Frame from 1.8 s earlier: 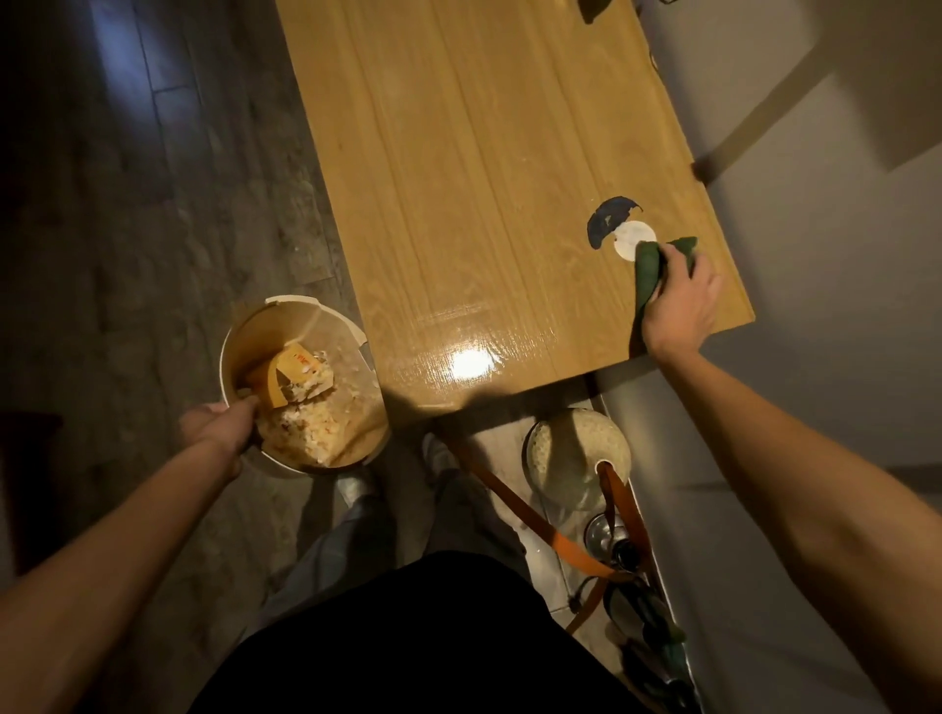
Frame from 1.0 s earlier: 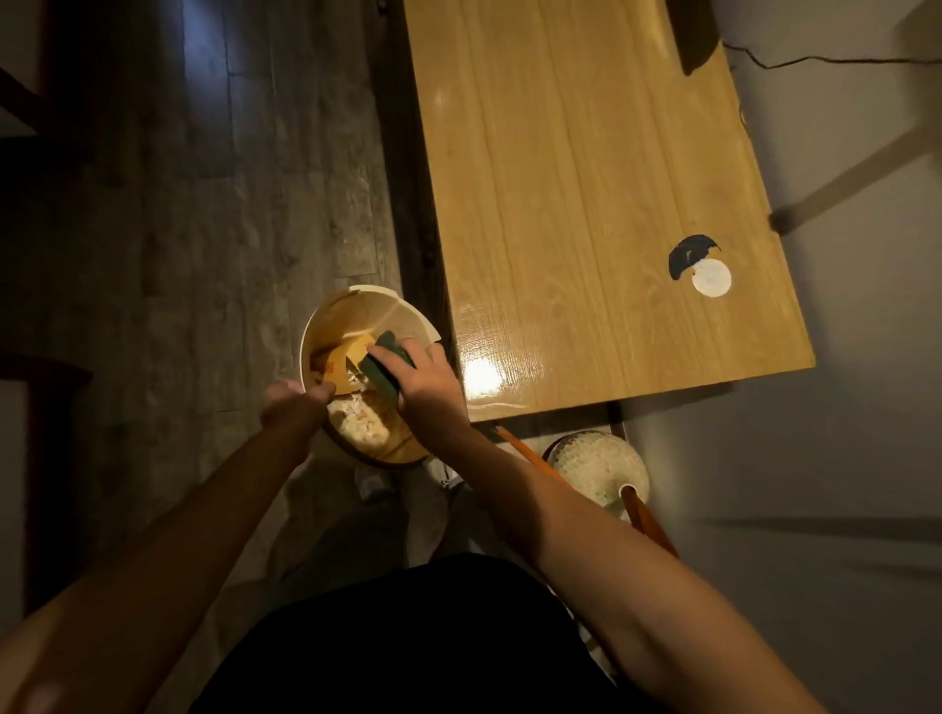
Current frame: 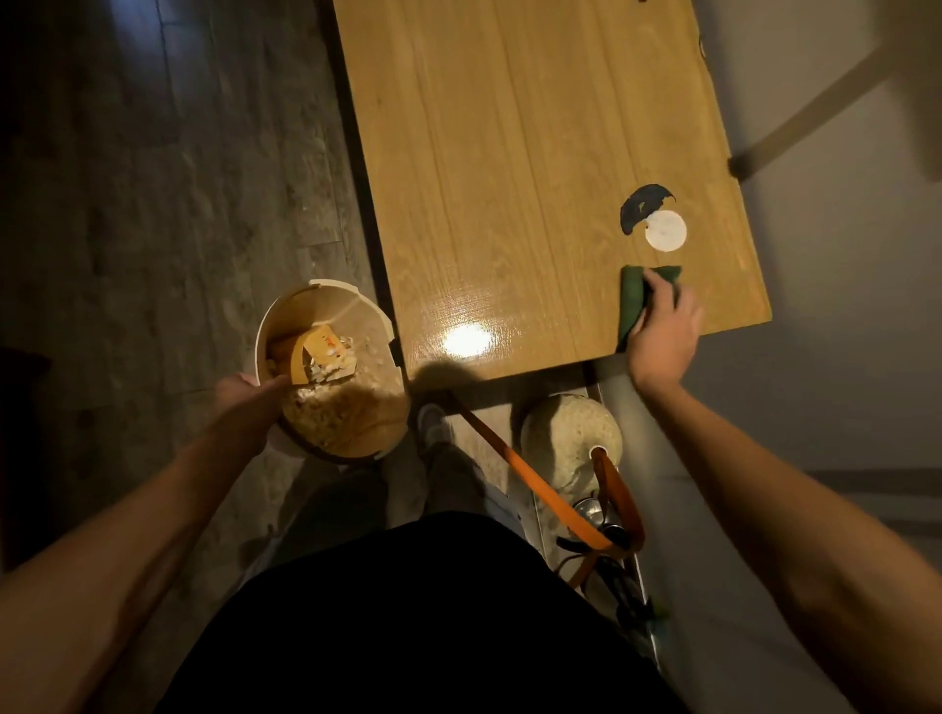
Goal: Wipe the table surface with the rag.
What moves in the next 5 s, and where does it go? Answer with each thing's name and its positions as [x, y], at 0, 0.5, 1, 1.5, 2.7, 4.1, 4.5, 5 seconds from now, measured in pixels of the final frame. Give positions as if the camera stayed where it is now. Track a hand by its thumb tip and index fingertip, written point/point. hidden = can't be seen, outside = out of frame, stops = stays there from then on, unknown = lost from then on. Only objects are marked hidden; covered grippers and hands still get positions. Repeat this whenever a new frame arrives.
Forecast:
beige plastic trash can: [331, 371] [328, 369] [285, 339] [237, 254] [194, 23] [298, 114] [294, 106] [309, 110]
dark green folded rag: [639, 296] [335, 382] [271, 337] [226, 215] outside [286, 49] [283, 41] outside
left hand: [292, 382]/[276, 388] [283, 384]/[259, 399] [201, 348]/[193, 363] [126, 246]/[129, 260] outside [247, 85]/[244, 85] [238, 75]/[235, 91] outside
right hand: [651, 307]/[653, 275] [333, 406]/[333, 365] [276, 356]/[258, 317] [229, 214]/[212, 181] outside [296, 39]/[285, 25] [291, 27]/[285, 15] outside

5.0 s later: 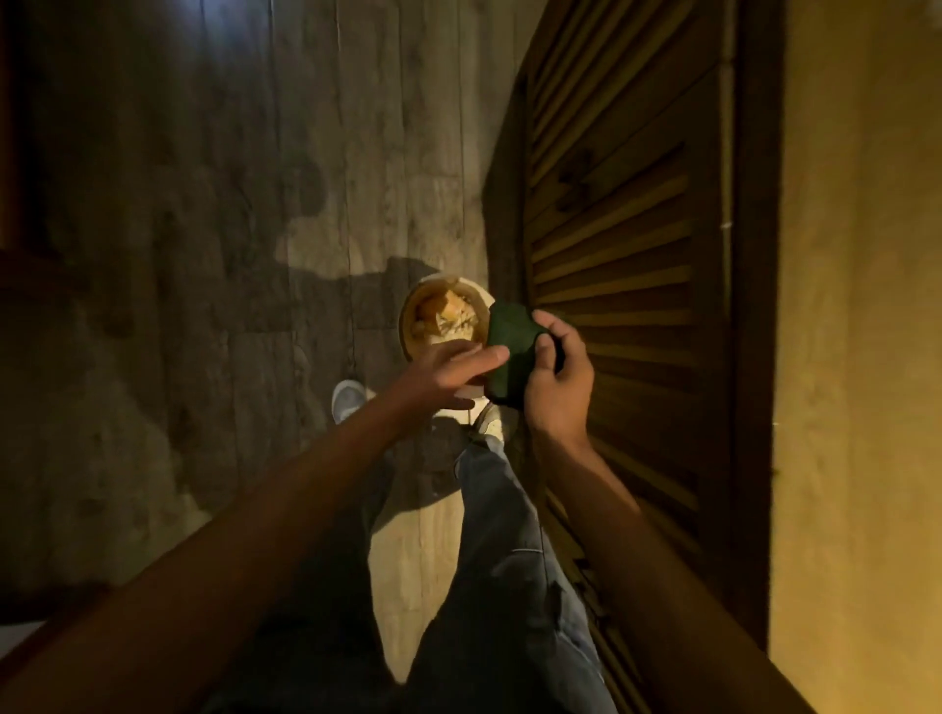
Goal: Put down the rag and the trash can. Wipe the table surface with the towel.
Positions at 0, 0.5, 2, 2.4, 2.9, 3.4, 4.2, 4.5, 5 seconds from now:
dark green folded rag: [515, 350] [651, 307] outside outside outside stops
gray frayed towel: outside outside outside outside outside outside outside [886, 210] [823, 222]
left hand: [503, 353]/[498, 352] [649, 347]/[649, 280] outside outside outside outside outside outside [899, 177]/[922, 175]
right hand: [546, 344]/[537, 320] [689, 347]/[812, 270] outside outside outside outside outside outside [897, 209]/[930, 222]

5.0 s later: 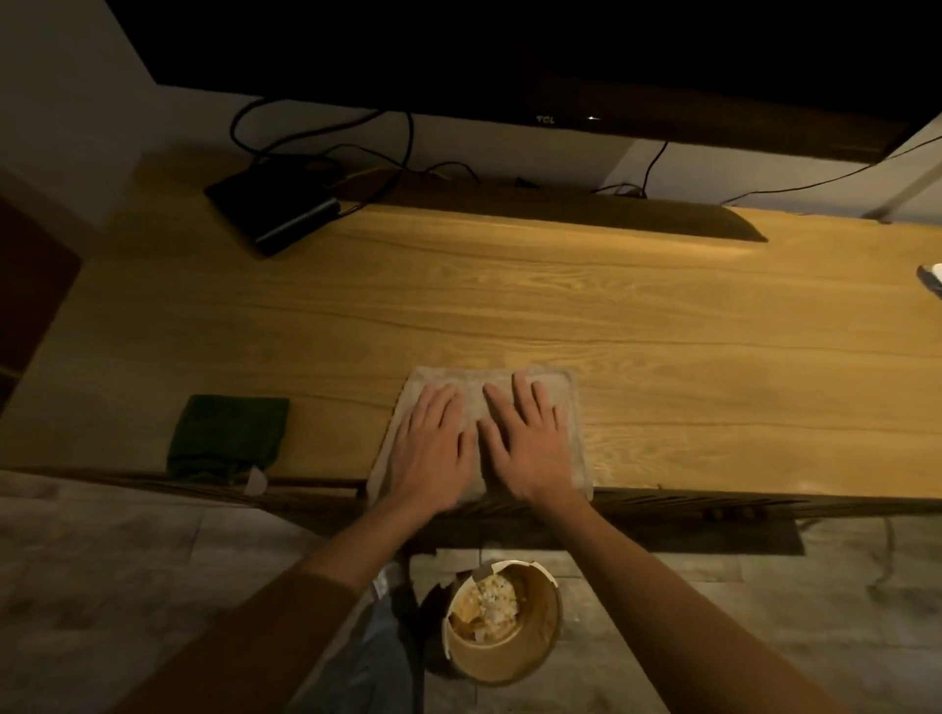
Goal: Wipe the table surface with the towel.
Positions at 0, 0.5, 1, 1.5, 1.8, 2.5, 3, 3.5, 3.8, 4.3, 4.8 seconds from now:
gray frayed towel: [480, 434] [475, 403] [479, 285] [484, 239] [502, 283] [583, 441] [582, 395] [576, 287] [572, 247] [588, 272] [660, 391]
left hand: [470, 426]/[463, 390] [473, 368]/[461, 331] [477, 244]/[467, 219] [477, 209]/[463, 221] [502, 258]/[494, 229] [592, 436]/[580, 393] [595, 363]/[579, 325] [584, 251]/[573, 225] [578, 219]/[555, 226] [609, 249]/[591, 222] [692, 378]/[672, 339]
right hand: [487, 419]/[492, 382] [484, 366]/[492, 330] [485, 245]/[492, 222] [493, 210]/[501, 216] [513, 258]/[514, 234] [603, 437]/[602, 397] [603, 363]/[601, 329] [595, 251]/[593, 226] [595, 221]/[590, 223] [620, 250]/[612, 226] [699, 379]/[689, 345]

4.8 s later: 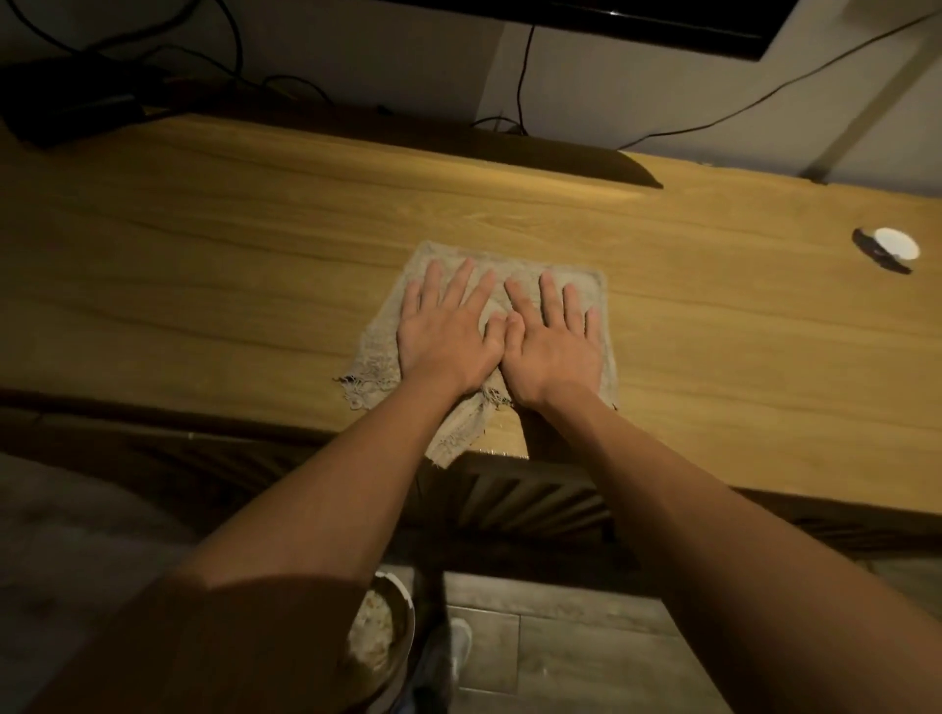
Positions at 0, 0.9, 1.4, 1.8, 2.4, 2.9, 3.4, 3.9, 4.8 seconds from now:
gray frayed towel: [489, 339] [525, 318] [532, 204] [535, 187] [587, 299] [655, 420] [649, 346] [639, 229] [684, 274]
left hand: [501, 308]/[489, 264] [530, 270]/[524, 234] [533, 166]/[518, 162] [542, 157]/[511, 170] [603, 269]/[586, 233] [674, 405]/[654, 351] [669, 303]/[653, 263] [655, 185]/[628, 180] [705, 244]/[688, 212]
right hand: [514, 313]/[516, 276] [548, 279]/[550, 244] [556, 171]/[555, 165] [557, 167]/[556, 170] [619, 275]/[617, 244] [691, 413]/[691, 369] [690, 315]/[688, 280] [677, 189]/[672, 168] [724, 248]/[719, 220]

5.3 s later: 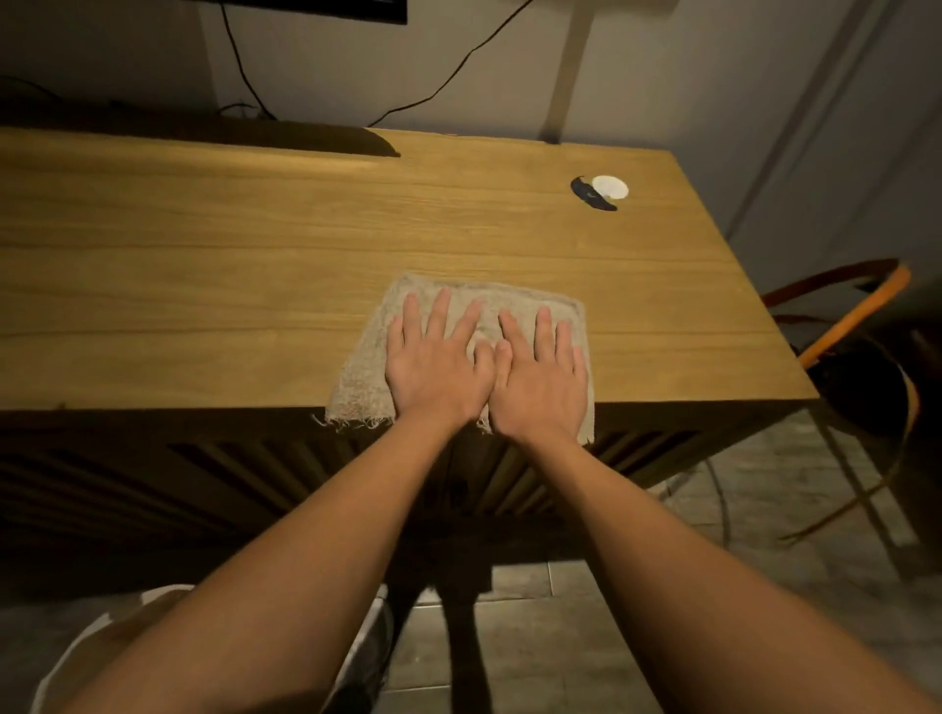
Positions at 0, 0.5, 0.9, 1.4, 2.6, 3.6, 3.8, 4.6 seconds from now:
gray frayed towel: [471, 361] [478, 323] [486, 234] [487, 180] [627, 361] [615, 212] [619, 188] [628, 194]
left hand: [484, 336]/[474, 294] [483, 282]/[476, 246] [488, 196]/[480, 170] [490, 139]/[481, 123] [650, 341]/[623, 300] [628, 173]/[615, 152] [627, 152]/[617, 131] [652, 175]/[634, 154]
right hand: [504, 341]/[509, 306] [506, 293]/[514, 259] [509, 203]/[514, 179] [511, 147]/[512, 131] [663, 347]/[664, 311] [645, 183]/[646, 161] [645, 160]/[646, 141] [665, 184]/[663, 167]

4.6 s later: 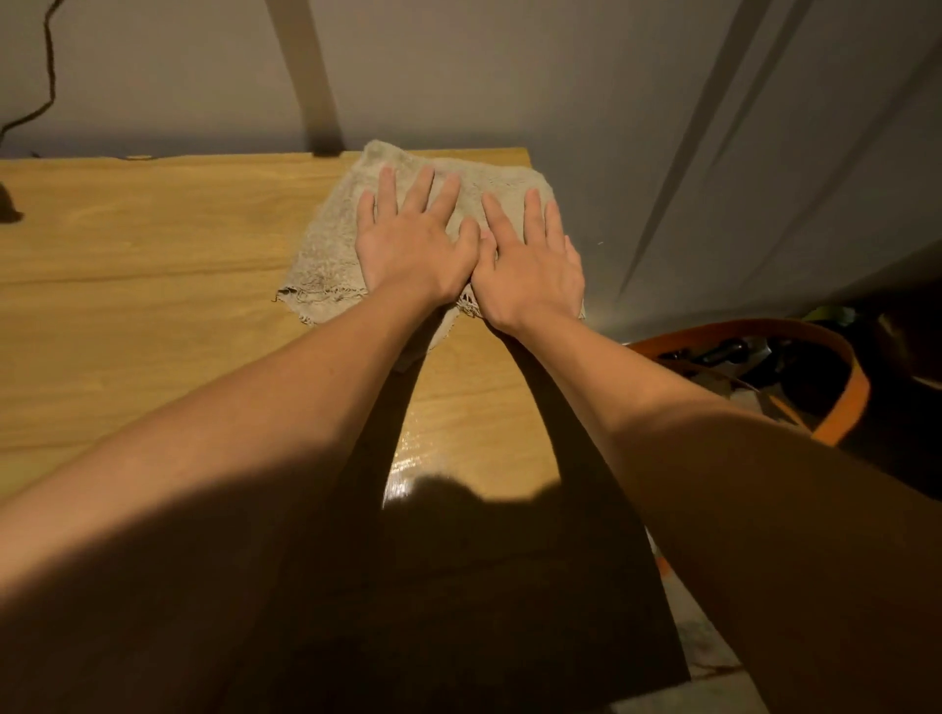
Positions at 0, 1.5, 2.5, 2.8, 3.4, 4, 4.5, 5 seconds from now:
gray frayed towel: [442, 243] [527, 672] outside hidden hidden hidden hidden hidden
left hand: [469, 215]/[449, 170] outside/[535, 659] outside unknown
right hand: [491, 229]/[496, 190] outside/[622, 663] outside unknown

